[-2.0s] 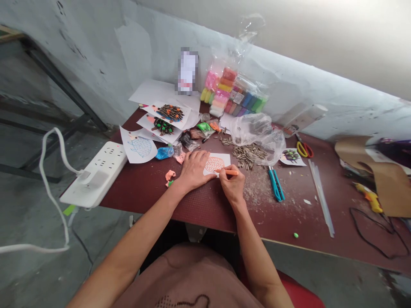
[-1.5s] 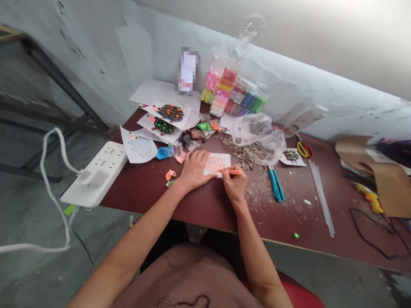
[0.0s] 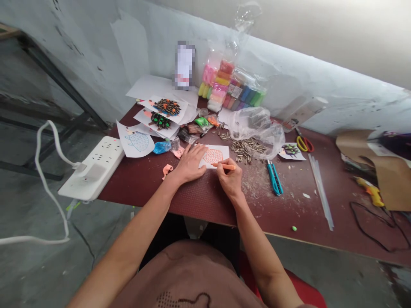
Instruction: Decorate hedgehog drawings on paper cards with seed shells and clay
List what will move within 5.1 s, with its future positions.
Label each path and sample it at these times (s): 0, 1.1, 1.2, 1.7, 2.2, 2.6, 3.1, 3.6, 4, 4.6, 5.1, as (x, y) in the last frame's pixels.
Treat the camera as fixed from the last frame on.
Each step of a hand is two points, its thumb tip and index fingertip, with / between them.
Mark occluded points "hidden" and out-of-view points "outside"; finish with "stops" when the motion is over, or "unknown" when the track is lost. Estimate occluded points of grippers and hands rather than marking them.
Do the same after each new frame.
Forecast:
orange marker: (226, 167) (224, 166) (224, 166) (231, 167) (229, 167) (231, 166) (236, 168) (235, 167) (232, 167) (242, 158) (242, 158)
left hand: (203, 165)/(208, 148) (204, 165)/(209, 149) (204, 164)/(209, 149) (204, 165)/(209, 149) (204, 165)/(209, 149) (204, 165)/(209, 149) (204, 165)/(210, 148) (203, 165)/(209, 151) (204, 166)/(209, 151) (194, 154)/(204, 142) (194, 153)/(203, 144)
right hand: (220, 164)/(219, 168) (217, 163)/(217, 168) (216, 164)/(216, 168) (225, 164)/(224, 169) (224, 164)/(222, 169) (225, 163)/(224, 168) (230, 165)/(228, 169) (229, 164)/(227, 170) (226, 164)/(224, 169) (239, 163)/(234, 158) (234, 156)/(230, 159)

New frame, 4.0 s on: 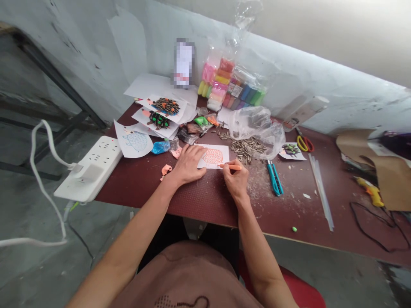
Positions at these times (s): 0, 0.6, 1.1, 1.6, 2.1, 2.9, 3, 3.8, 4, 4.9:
orange marker: (232, 167) (242, 158) (242, 158) hidden hidden (244, 173) stops
left hand: (203, 166)/(209, 150) (193, 154)/(204, 142) (194, 153)/(202, 144) (193, 148)/(203, 141) (201, 131)/(205, 131) (196, 120)/(205, 131) (195, 118)/(204, 129) (190, 119)/(192, 123) (193, 118)/(198, 126) (191, 129)/(195, 126)
right hand: (226, 164)/(224, 169) (239, 163)/(234, 158) (234, 156)/(230, 159) (239, 173)/(234, 167) (233, 173)/(233, 167) (188, 151)/(185, 151) (188, 153)/(184, 156) (186, 169)/(184, 171) (189, 157)/(186, 157) (182, 171)/(185, 174)

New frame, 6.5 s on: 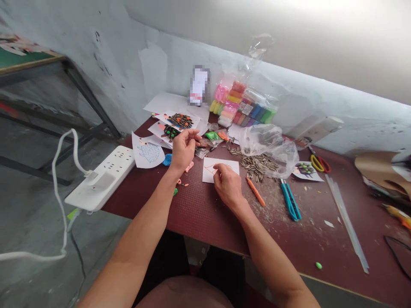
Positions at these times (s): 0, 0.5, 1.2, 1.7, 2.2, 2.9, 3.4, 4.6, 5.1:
small plastic packet of pink clay: (189, 167) (189, 167) (189, 167) (189, 167) (189, 167) (189, 167) (184, 161) (216, 159) (217, 160)
left hand: (194, 140)/(199, 133) (194, 144)/(200, 140) (187, 142)/(198, 139) (198, 151)/(206, 151) (196, 153)/(206, 151) (191, 139)/(202, 137) (174, 130)/(179, 127) (217, 154)/(214, 158) (221, 157)/(215, 162)
right hand: (218, 172)/(211, 169) (201, 183)/(197, 181) (208, 172)/(204, 168) (220, 149)/(217, 150) (218, 148)/(215, 147) (212, 142)/(211, 145) (190, 163)/(191, 164) (212, 159)/(219, 163) (219, 157)/(225, 158)

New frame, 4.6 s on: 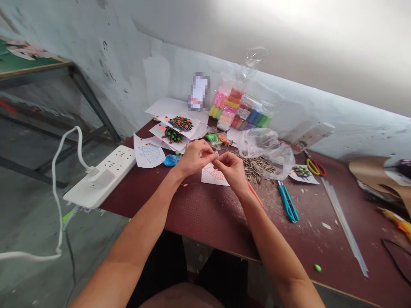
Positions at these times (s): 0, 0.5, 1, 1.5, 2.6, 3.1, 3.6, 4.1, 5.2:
small piece of pink clay: hidden hidden hidden hidden hidden hidden hidden (217, 159) (211, 168)
left hand: (216, 155)/(213, 158) (220, 157)/(214, 162) (213, 154)/(213, 149) (210, 153)/(209, 152) (221, 154)/(214, 162) (212, 150)/(212, 159) (218, 152)/(211, 162) (220, 152)/(215, 160) (193, 162)/(197, 165)
right hand: (211, 159)/(218, 163) (218, 157)/(224, 159) (219, 160)/(217, 160) (215, 158)/(215, 164) (213, 160)/(213, 161) (211, 158)/(212, 164) (212, 160)/(216, 170) (214, 157)/(213, 163) (210, 167)/(211, 168)

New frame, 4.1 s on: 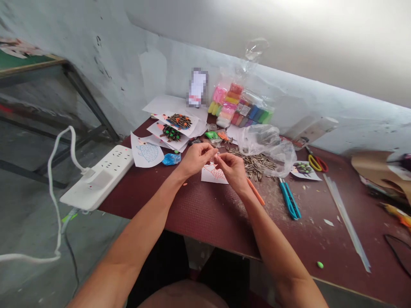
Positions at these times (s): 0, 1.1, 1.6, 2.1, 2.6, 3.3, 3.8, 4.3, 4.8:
small piece of pink clay: (217, 157) (211, 166) stops
left hand: (220, 150)/(215, 158) (193, 160)/(197, 163) (193, 158)/(197, 161) (205, 164)/(208, 166) (206, 164)/(208, 167) (206, 165)/(209, 159) (206, 170)/(211, 158) (207, 170)/(212, 161) (206, 169)/(209, 165)
right hand: (214, 155)/(213, 161) (211, 165)/(211, 167) (210, 167)/(209, 170) (212, 169)/(209, 169) (222, 165)/(216, 165) (222, 170)/(216, 171) (221, 169)/(212, 165) (218, 169)/(211, 166) (217, 169)/(209, 165)

